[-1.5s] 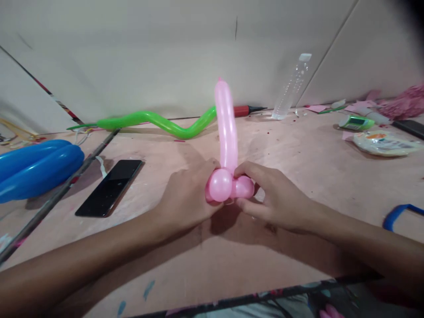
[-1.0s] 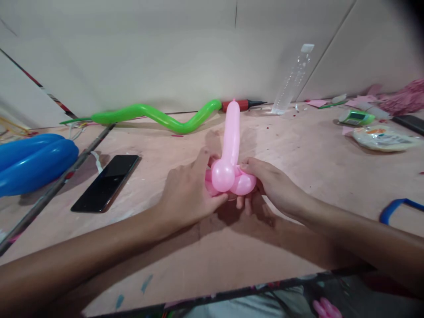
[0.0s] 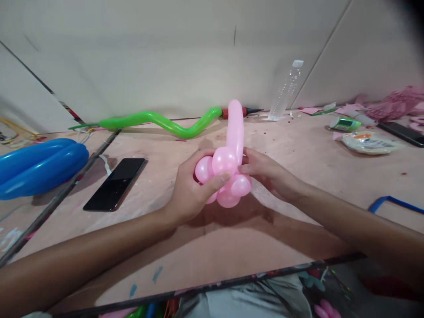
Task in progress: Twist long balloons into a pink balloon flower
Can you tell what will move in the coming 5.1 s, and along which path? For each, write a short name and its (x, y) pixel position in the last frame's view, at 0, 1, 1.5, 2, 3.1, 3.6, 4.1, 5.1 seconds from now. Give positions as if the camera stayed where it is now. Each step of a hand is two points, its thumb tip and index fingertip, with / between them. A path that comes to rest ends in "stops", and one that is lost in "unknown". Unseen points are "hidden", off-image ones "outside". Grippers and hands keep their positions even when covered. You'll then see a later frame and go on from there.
pink balloon flower: (227, 170) (229, 173) (229, 176) (242, 168) (236, 162) (231, 155) (275, 122) (358, 92)
left hand: (233, 176)/(224, 160) (230, 177)/(223, 165) (232, 185)/(224, 172) (216, 207)/(225, 142) (247, 153)/(232, 132) (249, 150)/(224, 130) (228, 163)/(223, 137) (201, 148)/(199, 141)
right hand: (233, 166)/(224, 156) (238, 167)/(234, 166) (237, 182)/(231, 163) (262, 132)/(264, 145) (253, 153)/(247, 146) (242, 172)/(241, 134) (318, 95)/(287, 110) (295, 120)/(295, 112)

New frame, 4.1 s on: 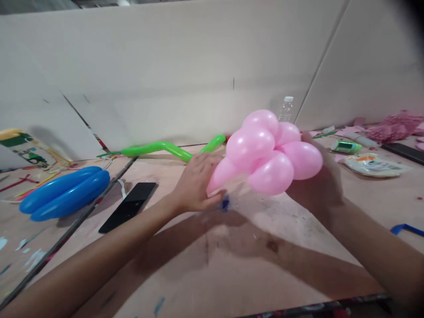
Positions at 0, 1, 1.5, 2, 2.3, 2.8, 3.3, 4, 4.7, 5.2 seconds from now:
pink balloon flower: (265, 155) (325, 134) hidden hidden hidden hidden hidden hidden hidden hidden
long green balloon: (172, 148) (172, 148) (172, 152) (200, 175) (196, 198) (199, 199) (192, 211) (195, 195) (181, 192) (188, 190)
folded blue balloon: (65, 192) (65, 192) (65, 192) (65, 192) (46, 200) (23, 233) (40, 238) stops
left hand: (229, 189)/(224, 165) (206, 173)/(205, 166) (187, 161)/(186, 152) (219, 186)/(221, 172) (226, 219)/(232, 201) (201, 210)/(195, 194) (210, 224)/(205, 209) (193, 206)/(189, 194) (206, 204)/(220, 196) (224, 212)/(229, 196)
right hand: (295, 135)/(274, 146) (282, 153)/(281, 146) unknown

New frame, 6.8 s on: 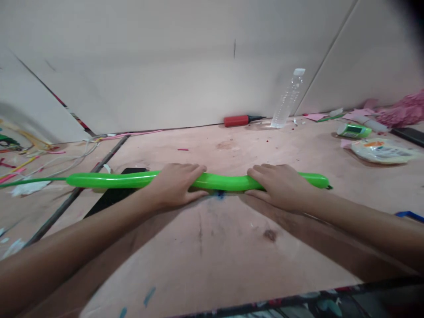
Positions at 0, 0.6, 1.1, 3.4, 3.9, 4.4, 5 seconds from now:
long green balloon: (202, 181) (207, 176) (177, 193) (156, 209) (161, 201) (144, 205) (127, 207)
black smartphone: (118, 193) (118, 193) (118, 193) hidden (164, 142) (185, 137) (262, 129)
left hand: (210, 190)/(203, 175) (204, 185)/(190, 177) (125, 199)/(118, 196) unknown
right hand: (247, 190)/(255, 182) (257, 179)/(261, 179) (276, 194)/(280, 188) (242, 207)/(240, 197) (242, 202)/(241, 192) (243, 205)/(242, 197) (245, 206)/(244, 199)

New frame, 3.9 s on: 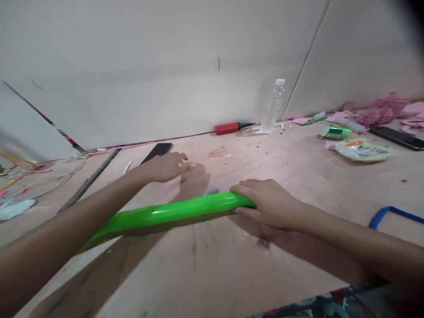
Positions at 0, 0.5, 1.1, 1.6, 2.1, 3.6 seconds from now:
long green balloon: (152, 215) (134, 220) (116, 224) (111, 224) (159, 214) (141, 195)
black smartphone: (156, 154) (176, 147) (251, 135) (244, 133) (238, 129) (238, 129)
left hand: (188, 165)/(183, 160) (180, 161)/(177, 154) (246, 147)/(246, 140) (243, 149)/(241, 141) unknown

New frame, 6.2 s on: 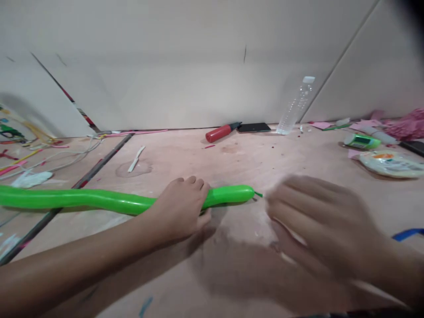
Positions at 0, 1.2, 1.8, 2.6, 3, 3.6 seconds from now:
long green balloon: (129, 204) (184, 228) (157, 190) (161, 180) (158, 180) (155, 181)
left hand: (213, 208)/(207, 199) (250, 158)/(249, 164) (230, 197)/(231, 184) (221, 205)/(231, 197) (225, 202)/(230, 194) (215, 192)/(218, 191)

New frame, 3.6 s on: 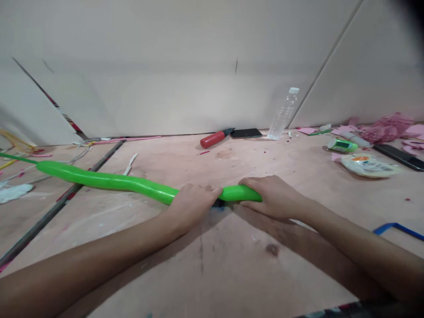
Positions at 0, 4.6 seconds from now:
long green balloon: (151, 189) (145, 217)
left hand: (212, 198)/(215, 196) (234, 200)/(246, 193)
right hand: (243, 201)/(242, 192) (244, 230)/(234, 168)

